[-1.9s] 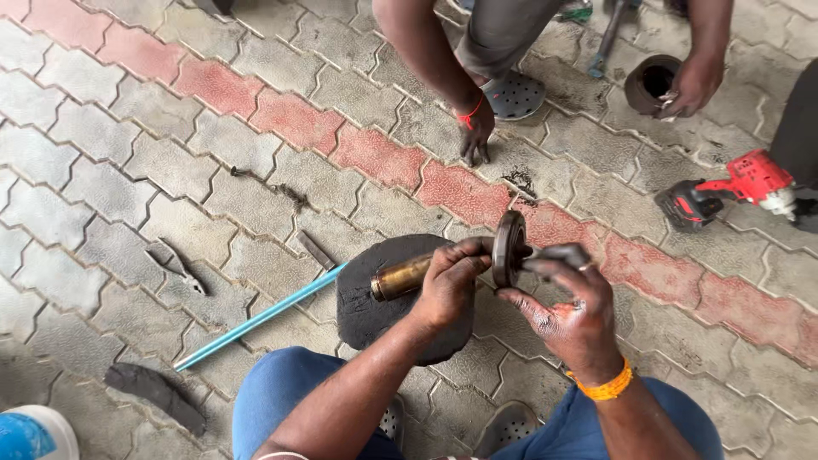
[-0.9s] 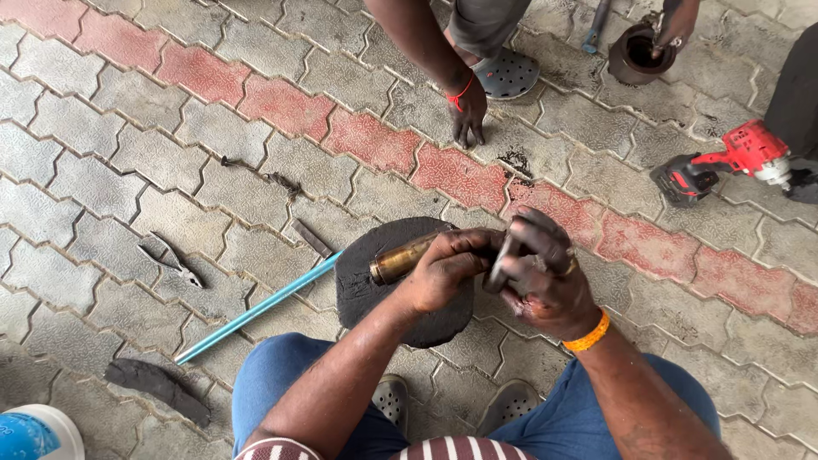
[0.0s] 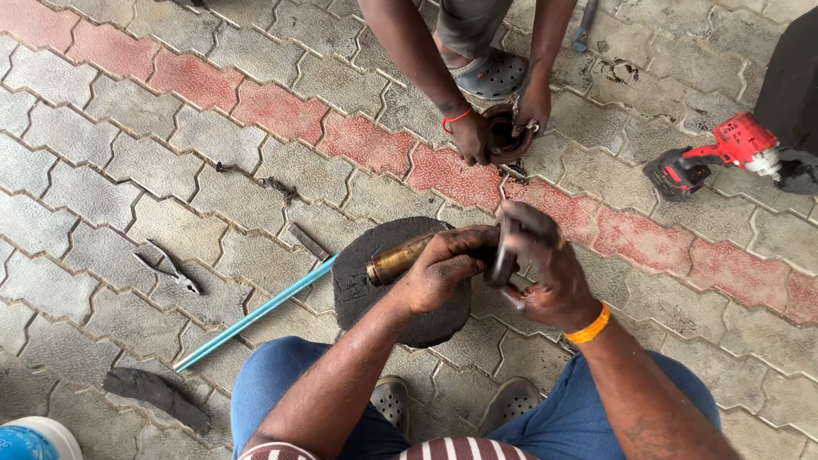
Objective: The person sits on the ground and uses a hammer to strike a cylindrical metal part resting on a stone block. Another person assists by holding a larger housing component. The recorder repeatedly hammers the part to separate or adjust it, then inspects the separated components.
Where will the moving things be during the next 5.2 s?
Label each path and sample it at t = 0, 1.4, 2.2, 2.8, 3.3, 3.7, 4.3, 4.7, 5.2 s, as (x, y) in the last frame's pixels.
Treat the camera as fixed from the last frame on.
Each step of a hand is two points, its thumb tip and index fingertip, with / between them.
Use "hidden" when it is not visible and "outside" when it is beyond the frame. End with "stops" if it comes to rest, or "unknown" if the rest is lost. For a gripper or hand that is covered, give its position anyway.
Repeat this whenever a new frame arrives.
dark metal bearing ring: (504, 252) (495, 245) (490, 253) (499, 277) (504, 288) (498, 289) (500, 286) (498, 280) (498, 280)
left hand: (481, 267)/(508, 244) (468, 253)/(491, 234) (473, 253)/(485, 239) (525, 274)/(522, 254) (603, 341)/(618, 331) (632, 340)/(658, 330) (450, 223)/(438, 186) (462, 229)/(453, 198) (461, 242)/(454, 214)
right hand: (491, 279)/(512, 231) (532, 242)/(481, 228) (493, 251)/(474, 224) (484, 219)/(469, 228) (478, 297)/(507, 272) (477, 299)/(507, 272) (488, 301)/(511, 265) (513, 212)/(510, 211) (488, 330)/(475, 292)

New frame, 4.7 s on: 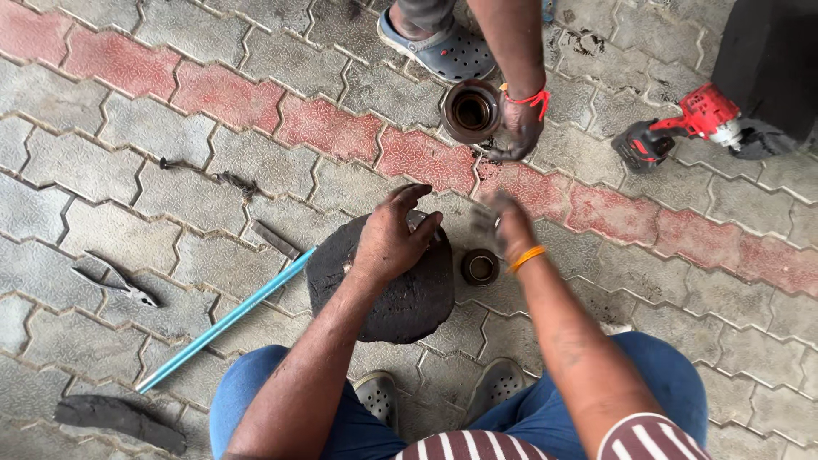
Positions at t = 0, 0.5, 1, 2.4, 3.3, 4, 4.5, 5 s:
left hand: (439, 219)/(428, 186) (439, 232)/(429, 202) (441, 230)/(433, 200) (442, 230)/(435, 200) (435, 229)/(429, 200) (398, 261)/(404, 216) (396, 263)/(397, 218) (403, 262)/(403, 220)
right hand: (486, 195)/(482, 194) (469, 316)/(453, 279) (468, 307)/(465, 273) (459, 304)/(458, 273) (469, 273)/(471, 247) (498, 196)/(500, 155) (471, 203)/(481, 156) (500, 235)/(508, 210)

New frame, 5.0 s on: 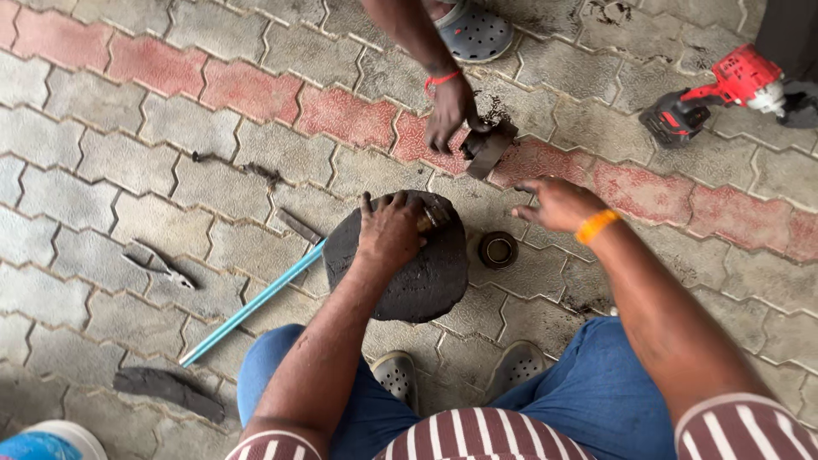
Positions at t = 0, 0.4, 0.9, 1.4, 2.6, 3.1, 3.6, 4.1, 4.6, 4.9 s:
left hand: (422, 244)/(421, 202) (436, 239)/(427, 199) stops
right hand: (520, 215)/(529, 191) (515, 289)/(513, 253) (510, 287)/(505, 252) (504, 289)/(499, 255) (502, 293)/(496, 259) stops

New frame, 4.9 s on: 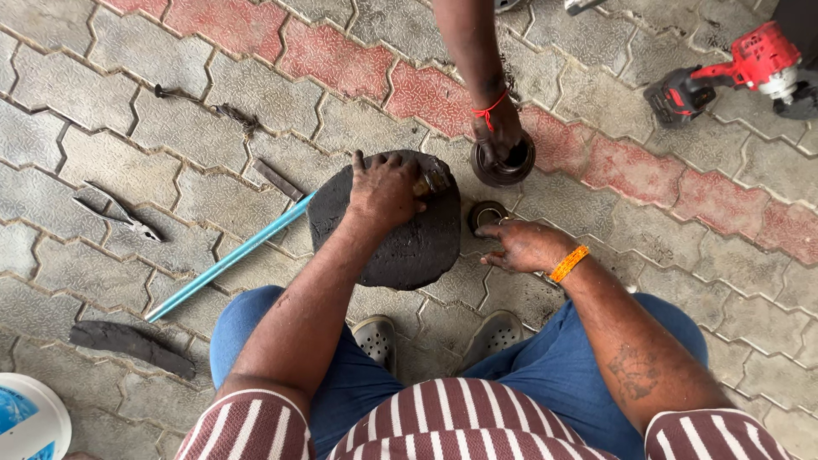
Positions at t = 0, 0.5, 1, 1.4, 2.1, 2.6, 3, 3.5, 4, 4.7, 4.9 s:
steel hammer with dark handle: (582, 5) (582, 5) (582, 5) (582, 5) (582, 179) (571, 193) (564, 190) (563, 189) (528, 170) (526, 157) (521, 159)
left hand: (422, 209)/(413, 164) (427, 220)/(408, 141) (427, 221)/(409, 140) (423, 226)/(407, 145) (414, 226)/(398, 142) (416, 221)/(400, 149) (418, 217)/(400, 157) (420, 218)/(400, 158) stops
right hand: (483, 265)/(481, 233) (484, 267)/(484, 235) (484, 267)/(484, 235) (487, 256)/(491, 229) (538, 234)/(550, 201) (537, 223)/(533, 215) (531, 228)/(522, 211) (527, 215)/(525, 200) (499, 154)/(503, 164) (502, 134)/(509, 155) (498, 140)/(501, 154)

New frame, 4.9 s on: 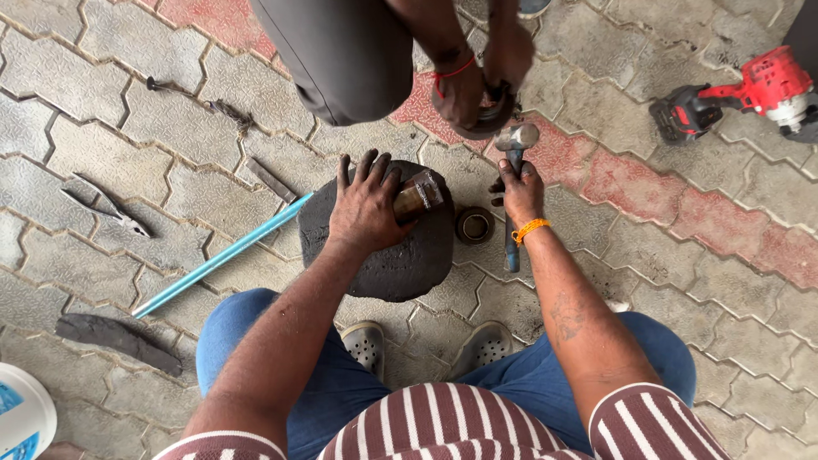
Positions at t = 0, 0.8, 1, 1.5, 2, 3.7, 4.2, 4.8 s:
steel hammer with dark handle: (514, 189) (529, 177) (571, 149) (553, 144) (523, 232) (652, 128) (500, 249) (690, 145)
right hand: (498, 149)/(500, 162) (513, 141)/(512, 155) (557, 133)/(554, 139) (544, 137)/(544, 135) (510, 178)/(524, 174) (607, 143)/(622, 106) (504, 187)/(498, 206) (676, 100)/(666, 120)

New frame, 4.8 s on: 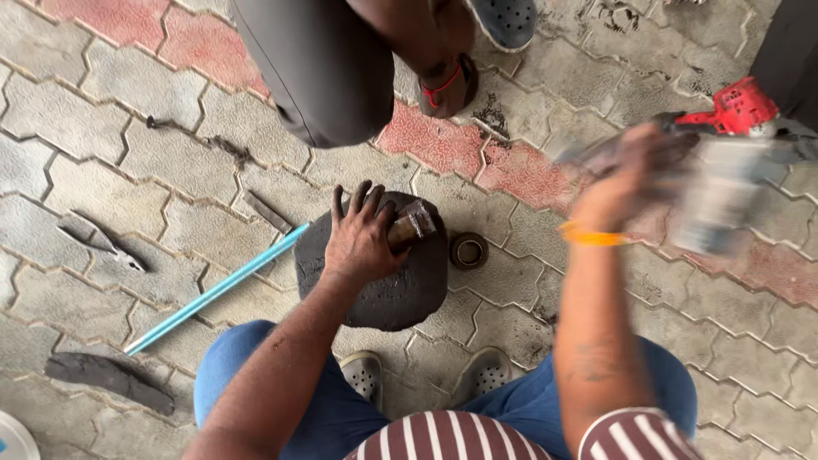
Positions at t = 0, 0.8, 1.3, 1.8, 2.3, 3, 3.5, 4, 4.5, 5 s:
steel hammer with dark handle: (671, 172) (500, 233) (484, 237) (485, 240) (495, 245) (493, 246) (490, 246) stops
right hand: (655, 130)/(647, 147) (486, 215)/(483, 216) (473, 211)/(470, 213) (475, 230)/(483, 218) (478, 237)/(489, 217) (474, 245)/(488, 220) (474, 247)/(488, 220) (473, 247)/(486, 222) (472, 246)/(486, 220) (466, 237)/(480, 226)

